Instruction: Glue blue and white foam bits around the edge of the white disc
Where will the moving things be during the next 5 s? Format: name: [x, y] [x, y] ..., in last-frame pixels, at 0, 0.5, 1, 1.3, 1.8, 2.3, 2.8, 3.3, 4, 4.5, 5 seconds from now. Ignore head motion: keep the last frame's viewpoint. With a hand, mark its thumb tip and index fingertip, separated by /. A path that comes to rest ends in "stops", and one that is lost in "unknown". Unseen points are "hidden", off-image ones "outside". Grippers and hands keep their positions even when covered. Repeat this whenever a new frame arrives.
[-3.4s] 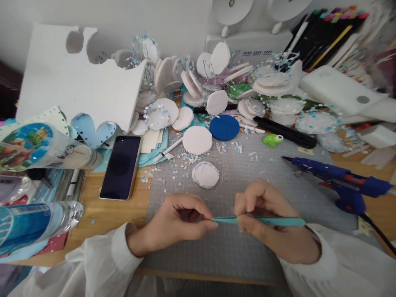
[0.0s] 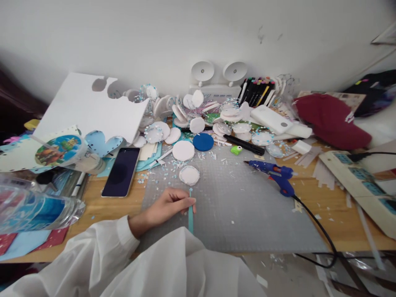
blue hot glue gun: [274, 173] [274, 173] [274, 173] [282, 166] [230, 172] [227, 177] [228, 177] [227, 177] [247, 170] [273, 175] [271, 174]
left hand: [198, 200]/[195, 214] [194, 198]/[193, 214] [195, 196]/[191, 215] [193, 195]/[189, 213] [193, 196]/[190, 215] [195, 197]/[190, 216] [195, 197]/[191, 217] [195, 199]/[191, 216] [194, 199]/[189, 218] [192, 197]/[190, 216] [190, 194]/[192, 212]

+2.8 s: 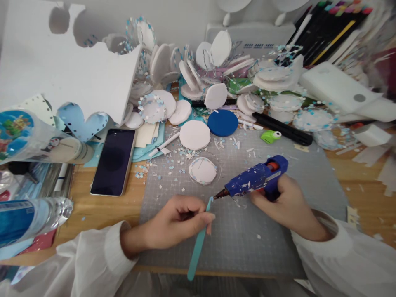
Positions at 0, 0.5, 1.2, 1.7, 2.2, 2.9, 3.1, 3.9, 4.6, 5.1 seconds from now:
teal tweezers: [200, 239] [200, 239] [198, 242] [196, 244] [203, 248] [251, 230] [254, 210] [238, 206] [240, 202] [241, 203]
blue hot glue gun: [257, 178] [257, 178] [293, 172] [326, 179] stops
tiny blue foam bit: [212, 199] [212, 199] [210, 201] [206, 199] [202, 197] [219, 191] [218, 185] [209, 181] hidden hidden
left hand: [214, 215]/[206, 238] [214, 217]/[207, 237] [212, 217]/[204, 240] [209, 214]/[205, 237] [207, 209]/[207, 229] [198, 213]/[200, 206] [195, 204]/[205, 190] [194, 200]/[204, 181] [194, 203]/[207, 189] [198, 209]/[208, 193]
right hand: [252, 188]/[262, 192] [254, 188]/[263, 193] [263, 177]/[277, 191] [308, 181]/[330, 178] [236, 234]/[238, 246] [234, 207]/[238, 225] [231, 196]/[240, 203] [222, 196]/[226, 203] stops

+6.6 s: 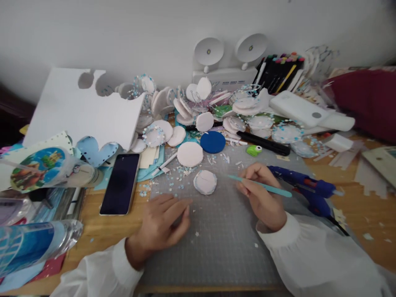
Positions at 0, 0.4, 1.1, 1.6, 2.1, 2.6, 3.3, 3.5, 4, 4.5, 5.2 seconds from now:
teal tweezers: [260, 185] [249, 197] [240, 214] [226, 236] [229, 233] [229, 227] [228, 225] [229, 226] [226, 230] [226, 231] [238, 223]
white foam disc with wire rings: [205, 181] [203, 196] [180, 177] [196, 192] [197, 194] [204, 193] stops
tiny white foam bit: [197, 234] [197, 234] [197, 234] [197, 234] [197, 234] [197, 234] [197, 234] [197, 234] [197, 234] [197, 234] [202, 219]
left hand: [186, 210]/[195, 206] [196, 213]/[206, 199] [162, 180]/[168, 169] [183, 197]/[194, 185] [187, 206]/[204, 198] [182, 203]/[198, 200] [179, 200]/[193, 202] [179, 201]/[192, 200] [180, 201]/[193, 202] [178, 202]/[190, 200] [192, 223]/[201, 217]
right hand: [243, 178]/[250, 181] [242, 197]/[243, 197] [226, 224]/[228, 213] [214, 240]/[215, 244] [217, 240]/[219, 240] [217, 231]/[220, 236] [216, 230]/[220, 234] [216, 231]/[219, 231] [215, 233]/[218, 240] [215, 235]/[216, 237] [223, 226]/[230, 230]

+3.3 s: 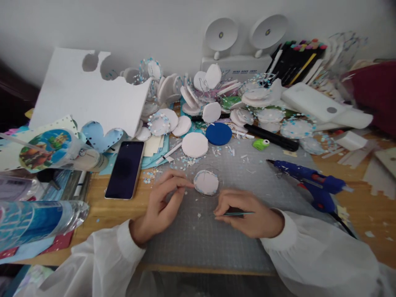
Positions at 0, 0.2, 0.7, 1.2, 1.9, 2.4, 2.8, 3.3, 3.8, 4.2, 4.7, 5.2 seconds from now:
teal tweezers: [230, 214] [231, 214] [228, 218] [228, 219] [241, 211] [244, 208] [242, 206] [247, 200] [249, 179] [245, 191] [257, 205] [264, 234]
tiny white foam bit: [199, 215] [199, 215] [199, 215] [199, 215] [205, 206] [207, 210] [207, 208] [212, 202] [223, 179] [221, 196] [226, 206] [214, 200]
left hand: [184, 187]/[197, 189] [183, 188]/[196, 188] [184, 188]/[197, 189] [182, 189]/[194, 188] [195, 209]/[205, 204] [205, 214]/[209, 214] [204, 212]/[208, 213] [201, 208]/[206, 209] [192, 190]/[200, 174] [189, 187]/[198, 174] [188, 187]/[196, 184] [188, 207]/[199, 206]
right hand: [218, 217]/[222, 221] [218, 219]/[221, 218] [217, 220]/[220, 226] [216, 222]/[218, 224] [227, 213]/[233, 217] [229, 213]/[237, 214] [231, 211]/[237, 210] [237, 202]/[243, 204] [245, 179]/[248, 177] [244, 192]/[247, 190] [254, 205]/[258, 204] [240, 220]/[245, 228]

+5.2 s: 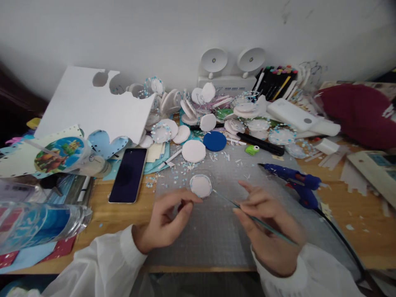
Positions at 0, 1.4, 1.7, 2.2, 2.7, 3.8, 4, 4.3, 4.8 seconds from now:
teal tweezers: [255, 219] [196, 224] [197, 224] [198, 224] [198, 225] [201, 230] [204, 231] [209, 230] [231, 228]
blue hot glue gun: [296, 180] hidden [275, 171] [252, 185] [251, 185] [294, 173] stops
tiny white foam bit: [214, 191] [201, 189] [203, 191] [207, 193] [207, 194] [203, 195] hidden hidden hidden
left hand: [191, 203]/[200, 202] [206, 203]/[199, 225] [208, 205]/[201, 227] [208, 207]/[201, 229] [208, 208]/[201, 228] [209, 211]/[206, 232] [209, 210]/[204, 232] [210, 210]/[187, 224] [208, 234]/[206, 238]

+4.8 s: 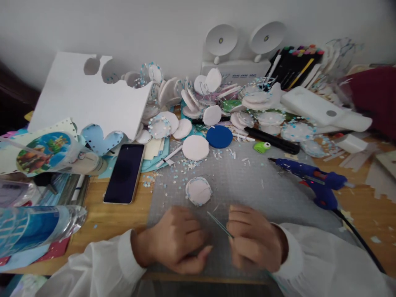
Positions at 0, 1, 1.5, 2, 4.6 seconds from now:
teal tweezers: [236, 241] [242, 215] [238, 219] [233, 213] [265, 178]
white foam disc with wire rings: [199, 191] [199, 188] [199, 188] [199, 185] [214, 210]
left hand: [208, 245]/[206, 248] [199, 213]/[204, 206] [198, 212]/[203, 206] [196, 207]/[200, 202] [263, 158]/[265, 182]
right hand: [231, 237]/[239, 257] [227, 212]/[233, 213] [226, 212]/[229, 219] [221, 204]/[217, 206] [252, 168]/[247, 169]

